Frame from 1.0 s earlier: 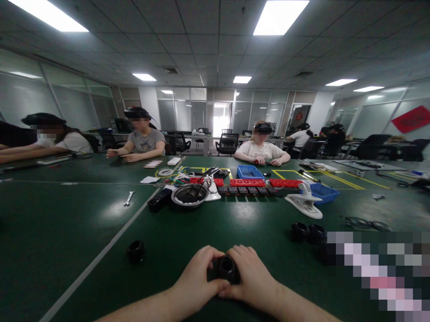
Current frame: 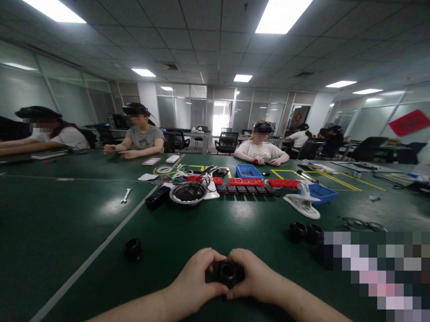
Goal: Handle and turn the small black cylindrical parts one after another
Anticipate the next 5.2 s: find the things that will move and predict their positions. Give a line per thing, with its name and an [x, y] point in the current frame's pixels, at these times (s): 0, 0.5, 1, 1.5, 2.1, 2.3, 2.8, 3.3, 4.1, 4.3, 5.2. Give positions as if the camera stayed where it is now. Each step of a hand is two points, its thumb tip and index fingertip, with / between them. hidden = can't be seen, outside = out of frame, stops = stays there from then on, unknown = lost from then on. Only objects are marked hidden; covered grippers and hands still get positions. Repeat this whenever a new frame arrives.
left hand: [224, 291]/[225, 268] [222, 291]/[224, 265] [225, 290]/[227, 268] [222, 289]/[230, 267] [223, 285]/[226, 263] [226, 294]/[230, 267] [227, 290]/[226, 264] [226, 287]/[221, 265] [223, 282]/[220, 263] [225, 279]/[228, 260] [224, 285]/[227, 263]
right hand: [227, 302]/[231, 275] [227, 305]/[221, 262] [228, 301]/[230, 274] [233, 301]/[228, 278] [226, 302]/[224, 264] [234, 301]/[231, 279] [222, 308]/[224, 265] [217, 294]/[230, 270] [219, 295]/[230, 268] [229, 301]/[226, 269] [231, 296]/[228, 272]

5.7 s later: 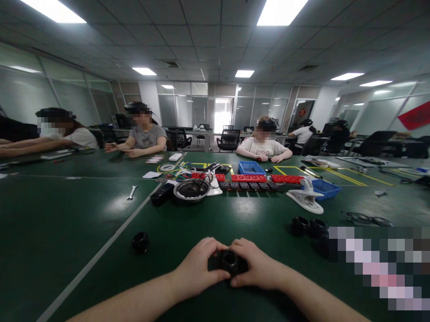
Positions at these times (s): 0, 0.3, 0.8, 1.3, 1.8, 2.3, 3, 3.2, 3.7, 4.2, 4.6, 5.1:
left hand: [226, 276]/[228, 255] [227, 279]/[226, 257] [226, 284]/[230, 258] [231, 282]/[228, 258] [226, 272]/[230, 252] [225, 266]/[224, 251] [225, 272]/[224, 252] [225, 278]/[230, 255] [224, 271]/[224, 253] [225, 273]/[224, 255] [224, 282]/[227, 259] [226, 278]/[225, 260]
right hand: [231, 292]/[226, 260] [228, 289]/[234, 264] [235, 291]/[228, 263] [231, 292]/[235, 265] [234, 285]/[228, 262] [221, 277]/[231, 258] [220, 285]/[230, 257] [232, 287]/[226, 263] [224, 288]/[228, 257] [225, 282]/[234, 264] [234, 290]/[230, 267] [224, 285]/[232, 262]

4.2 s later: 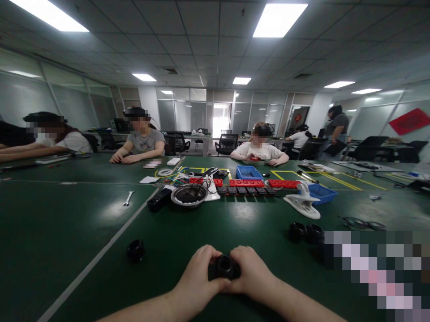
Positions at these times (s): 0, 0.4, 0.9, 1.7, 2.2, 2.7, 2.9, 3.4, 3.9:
black cylindrical part: [224, 267] [225, 273] [223, 270] [224, 267] [224, 269] [217, 267] [214, 258] [215, 272] [266, 290]
black ring-shaped part: hidden hidden hidden hidden hidden [239, 243] [238, 247] [234, 252] [234, 252]
left hand: [222, 282]/[221, 263] [222, 291]/[225, 267] [223, 288]/[222, 268] [221, 281]/[226, 261] [227, 293]/[223, 261] [223, 282]/[222, 261] [219, 272]/[216, 241] [219, 293]/[213, 269] [226, 316]/[221, 286]
right hand: [222, 292]/[232, 272] [231, 300]/[228, 276] [221, 294]/[230, 270] [222, 301]/[227, 265] [223, 297]/[222, 257] [236, 253]/[237, 236] [236, 260]/[234, 237] [236, 287]/[238, 276] [263, 302]/[265, 291]

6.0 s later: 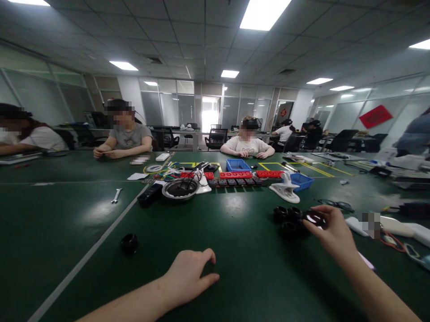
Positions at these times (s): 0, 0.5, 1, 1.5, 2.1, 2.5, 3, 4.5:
black ring-shaped part: [316, 218] [297, 224] [293, 223] [292, 225] hidden hidden hidden hidden
black cylindrical part: [129, 244] [129, 244] [129, 244] [129, 244] [129, 244] [129, 244] [129, 244] [215, 243]
left hand: [217, 277]/[215, 264] [217, 275]/[215, 265] [217, 277]/[215, 265] [217, 275]/[215, 264] [217, 276]/[215, 265] [226, 310]/[232, 285] [192, 252]/[203, 236] [220, 259]/[217, 228]
right hand: [303, 217]/[311, 207] [290, 228]/[290, 218] [287, 227]/[286, 215] [300, 221]/[296, 218] [280, 230]/[278, 218] [225, 245]/[213, 239] [190, 303]/[174, 280] [232, 245]/[224, 233]

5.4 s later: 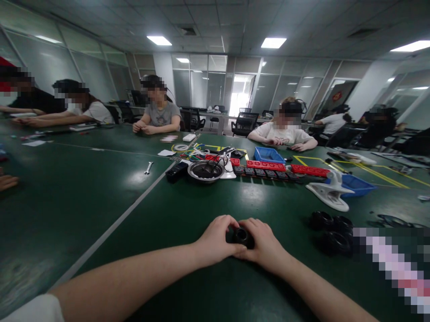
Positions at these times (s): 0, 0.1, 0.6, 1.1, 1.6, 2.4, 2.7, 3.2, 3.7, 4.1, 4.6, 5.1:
black cylindrical part: [240, 235] [241, 235] [240, 236] [239, 236] [240, 236] [242, 240] [242, 241] [240, 239] [240, 238] [242, 242] [239, 240] [241, 244]
left hand: [245, 251]/[238, 229] [246, 257]/[244, 224] [243, 249]/[242, 230] [242, 250]/[248, 231] [243, 250]/[247, 232] [244, 256]/[245, 233] [245, 258]/[245, 237] [241, 253]/[247, 234] [242, 251]/[239, 235] [245, 261]/[245, 238] [241, 256]/[243, 237] [245, 264]/[243, 240]
right hand: [236, 252]/[238, 231] [240, 258]/[235, 228] [238, 249]/[246, 243] [244, 254]/[241, 243] [239, 255]/[236, 235] [244, 263]/[236, 241] [242, 258]/[247, 247] [245, 258]/[241, 247] [235, 257]/[242, 240] [244, 265]/[247, 248] [240, 265]/[236, 240] [246, 265]/[246, 248]

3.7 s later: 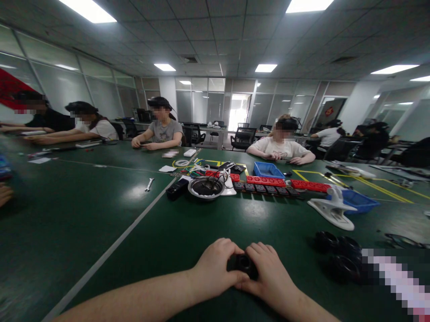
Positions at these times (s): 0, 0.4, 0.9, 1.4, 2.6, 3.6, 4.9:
left hand: [246, 280]/[241, 260] [249, 292]/[248, 264] [245, 286]/[246, 262] [249, 296]/[246, 266] [244, 282]/[239, 261] [246, 285]/[243, 262] [243, 281]/[245, 259]
right hand: [238, 287]/[245, 266] [248, 297]/[250, 275] [243, 297]/[239, 266] [251, 297]/[250, 276] [237, 293]/[243, 265] [247, 292]/[249, 273] [245, 284]/[240, 267]

